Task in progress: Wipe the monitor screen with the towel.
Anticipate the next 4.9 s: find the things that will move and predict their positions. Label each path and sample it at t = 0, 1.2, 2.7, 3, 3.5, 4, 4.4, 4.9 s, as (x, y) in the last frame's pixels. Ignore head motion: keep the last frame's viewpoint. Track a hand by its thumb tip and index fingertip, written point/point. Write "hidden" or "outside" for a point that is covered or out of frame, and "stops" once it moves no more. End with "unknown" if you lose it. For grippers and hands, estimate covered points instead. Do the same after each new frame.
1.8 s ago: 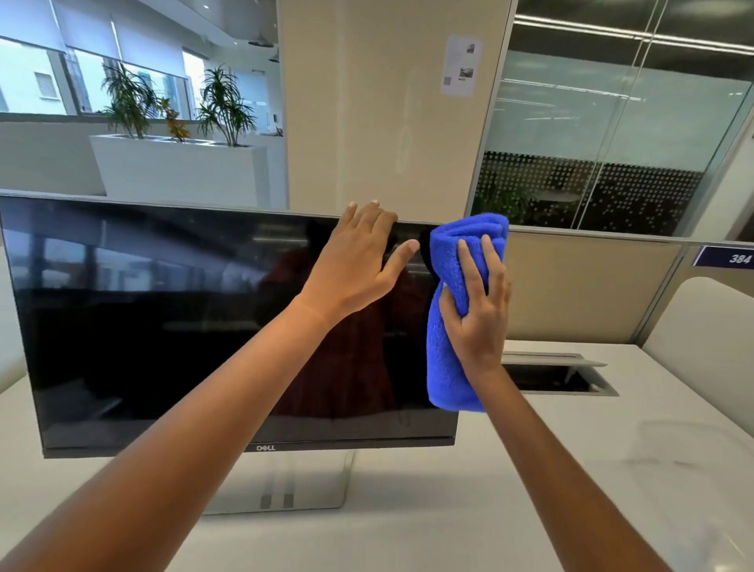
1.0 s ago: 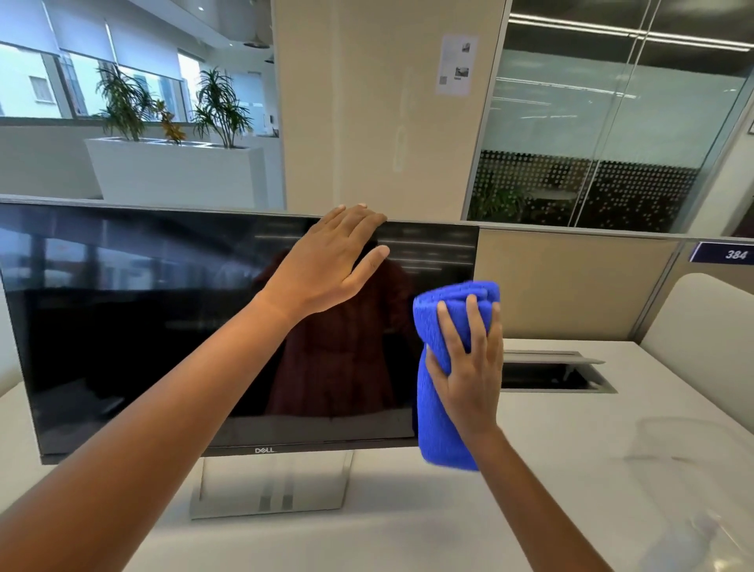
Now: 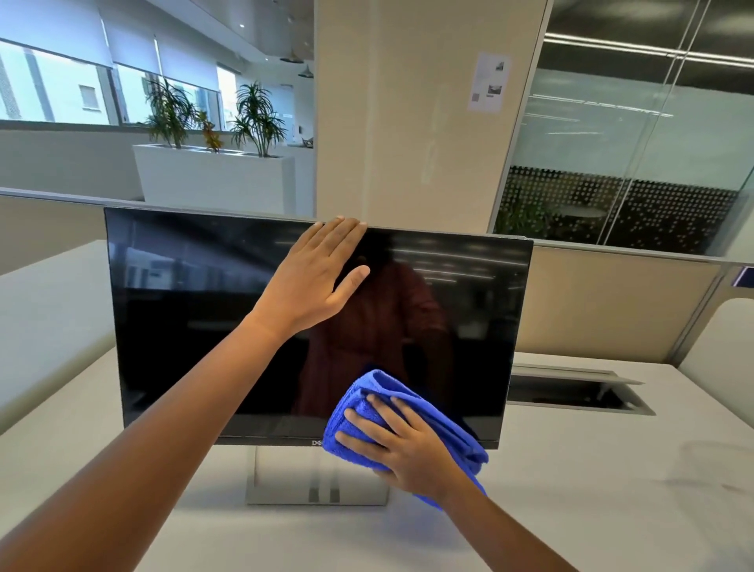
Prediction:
blue microfiber towel: (404, 436) (344, 440) (315, 399) (313, 295) (260, 397) (246, 331) (205, 321) (230, 444)
left hand: (365, 265)/(362, 218) (262, 261)/(252, 207) (151, 249)/(164, 197) (128, 246)/(118, 195) (123, 250)/(119, 200) (114, 245)/(117, 197) (113, 242)/(120, 200) (119, 248)/(116, 200)
right hand: (371, 451)/(343, 425) (317, 477)/(278, 436) (282, 402)/(248, 364) (274, 247)/(287, 205) (219, 397)/(187, 355) (210, 302)/(197, 256) (149, 295)/(143, 246) (196, 473)/(155, 437)

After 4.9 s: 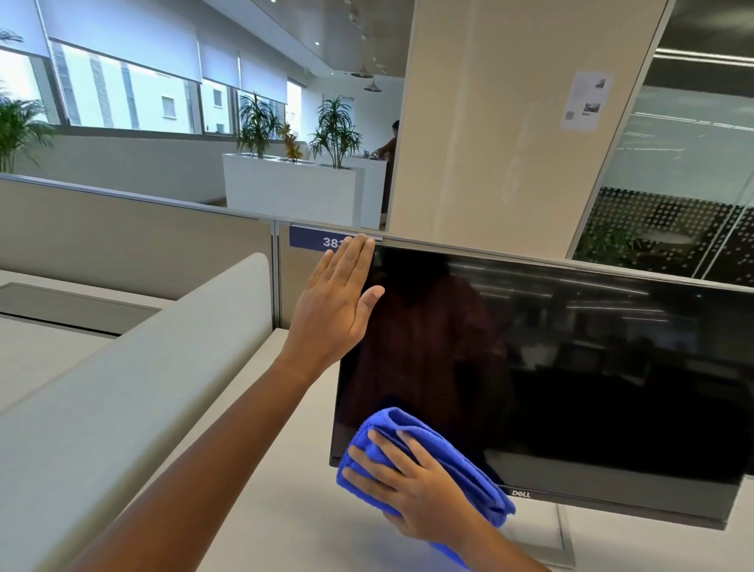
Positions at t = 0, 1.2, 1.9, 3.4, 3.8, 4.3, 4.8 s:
blue microfiber towel: (422, 480) (476, 489) (575, 557) (659, 522) outside outside outside
left hand: (377, 283)/(368, 234) (382, 279)/(369, 235) (385, 283)/(369, 236) (551, 507)/(519, 445) (590, 527)/(551, 463) (718, 569)/(709, 555) (701, 569)/(674, 547)
right hand: (387, 505)/(351, 463) (431, 518)/(402, 475) (524, 551)/(510, 502) (607, 498)/(604, 451) (719, 543)/(729, 495) outside/(734, 547) outside

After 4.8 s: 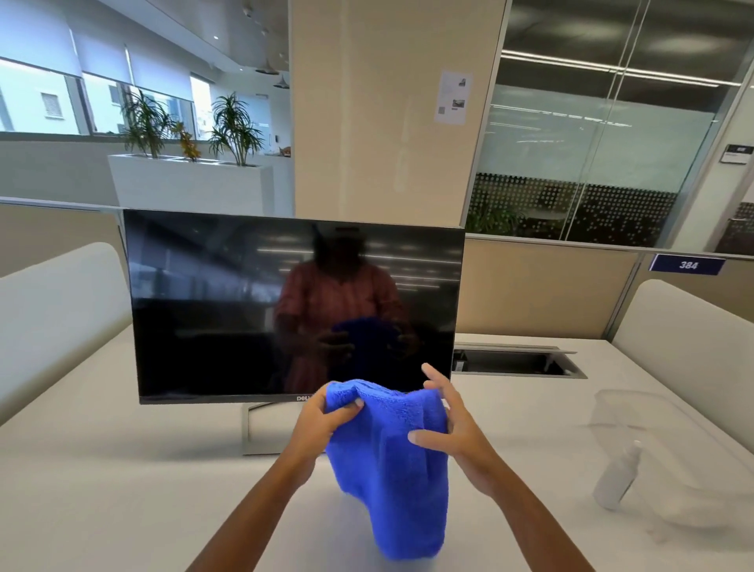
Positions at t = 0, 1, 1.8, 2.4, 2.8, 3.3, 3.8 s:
blue microfiber towel: (394, 460) (385, 432) (355, 426) (379, 479) (351, 466) (336, 449) (339, 392)
left hand: (369, 403)/(363, 397) (385, 369)/(375, 377) (316, 355)/(328, 351) (368, 451)/(372, 392) (364, 423)/(365, 415) (330, 395)/(333, 401) (248, 328)/(294, 346)
right hand: (408, 441)/(419, 367) (391, 354)/(390, 358) (372, 445)/(374, 431) (394, 442)/(383, 436) (392, 396)/(400, 359) (360, 402)/(377, 367) (338, 357)/(347, 339)

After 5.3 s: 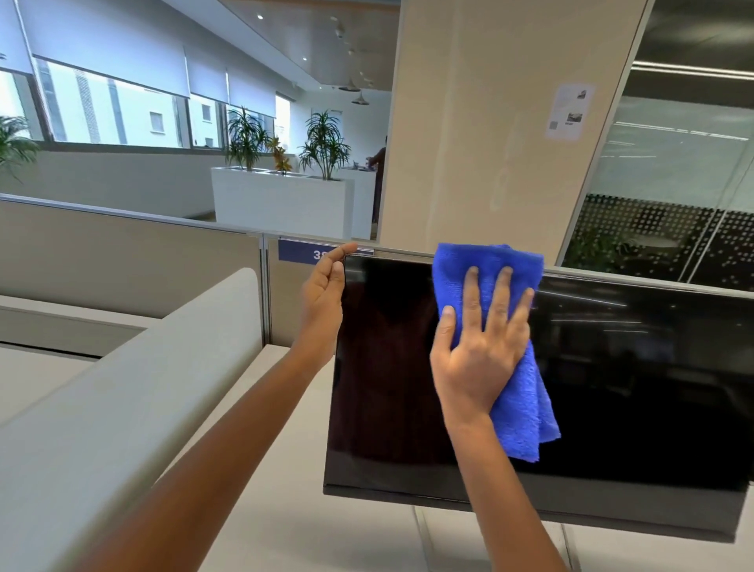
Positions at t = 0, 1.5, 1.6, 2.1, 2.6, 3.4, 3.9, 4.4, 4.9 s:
blue microfiber towel: (495, 346) (596, 358) (603, 359) (576, 363) (733, 381) (611, 420) (732, 465) (618, 464) (693, 469)
left hand: (335, 263)/(354, 244) (411, 271)/(404, 254) (424, 277)/(403, 255) (591, 306)/(535, 260) (661, 324)/(604, 269) (668, 321)/(603, 276) (667, 325)/(607, 274) (659, 324)/(605, 272) (514, 305)/(465, 256)
right hand: (455, 303)/(478, 272) (579, 314)/(603, 291) (589, 316)/(619, 293) (518, 325)/(551, 292) (726, 338)/outside (547, 391)/(556, 357) (709, 421)/(736, 401) (578, 422)/(597, 398) (661, 424)/(682, 403)

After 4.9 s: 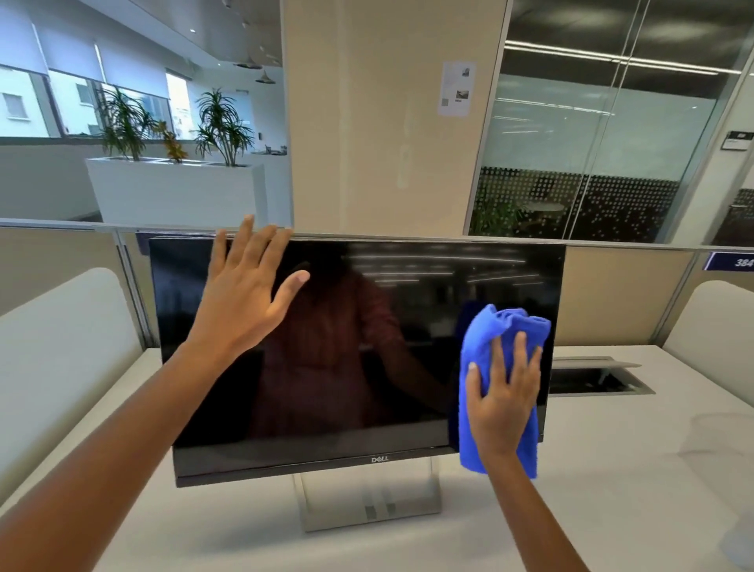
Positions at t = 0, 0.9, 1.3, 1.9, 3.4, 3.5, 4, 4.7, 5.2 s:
blue microfiber towel: (501, 389) (311, 398) (430, 349) (310, 343) (232, 348) (236, 364) (336, 408) (256, 454) (389, 465)
left hand: (310, 270)/(285, 229) (221, 269)/(208, 230) (193, 306)/(167, 250) (183, 314)/(158, 258) (129, 317)/(165, 276) (123, 326)/(160, 283) (163, 411)/(162, 360) (192, 459)/(176, 413) (320, 495)/(294, 440)
right hand: (477, 358)/(496, 337) (266, 396)/(259, 359) (399, 323)/(418, 294) (269, 315)/(290, 283) (174, 337)/(177, 302) (180, 360)/(176, 322) (303, 384)/(316, 359) (212, 457)/(208, 423) (362, 492)/(332, 454)

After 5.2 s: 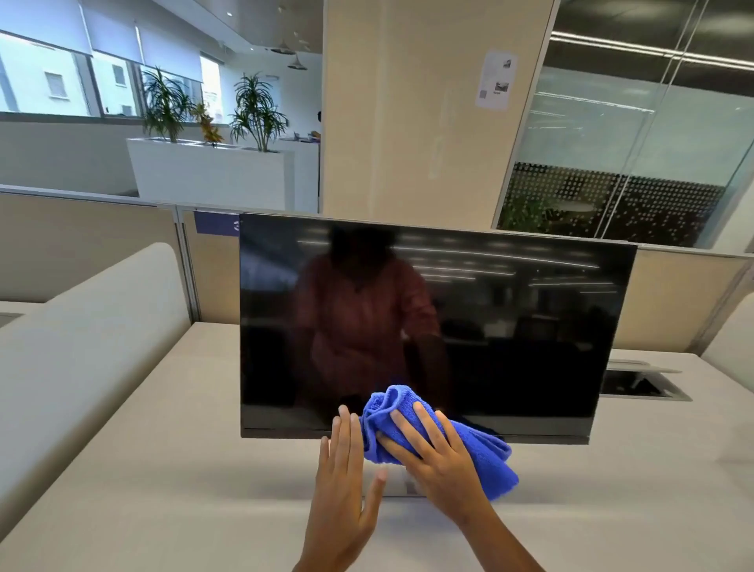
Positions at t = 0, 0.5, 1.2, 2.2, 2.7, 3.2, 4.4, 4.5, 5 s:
blue microfiber towel: (436, 446) (572, 478) (629, 542) (587, 561) outside outside outside outside outside
left hand: (383, 464)/(353, 414) (505, 494)/(462, 432) (585, 508)/(552, 473) (545, 508)/(501, 501) (525, 506)/(529, 526) (583, 502)/(567, 507) outside (519, 570)/(511, 549) (519, 516)/(508, 483)
right hand: (407, 469)/(383, 430) (540, 528)/(514, 465) (599, 512)/(605, 459) (588, 537)/(572, 509) (610, 554)/(589, 546) (609, 502)/(613, 490) outside outside outside

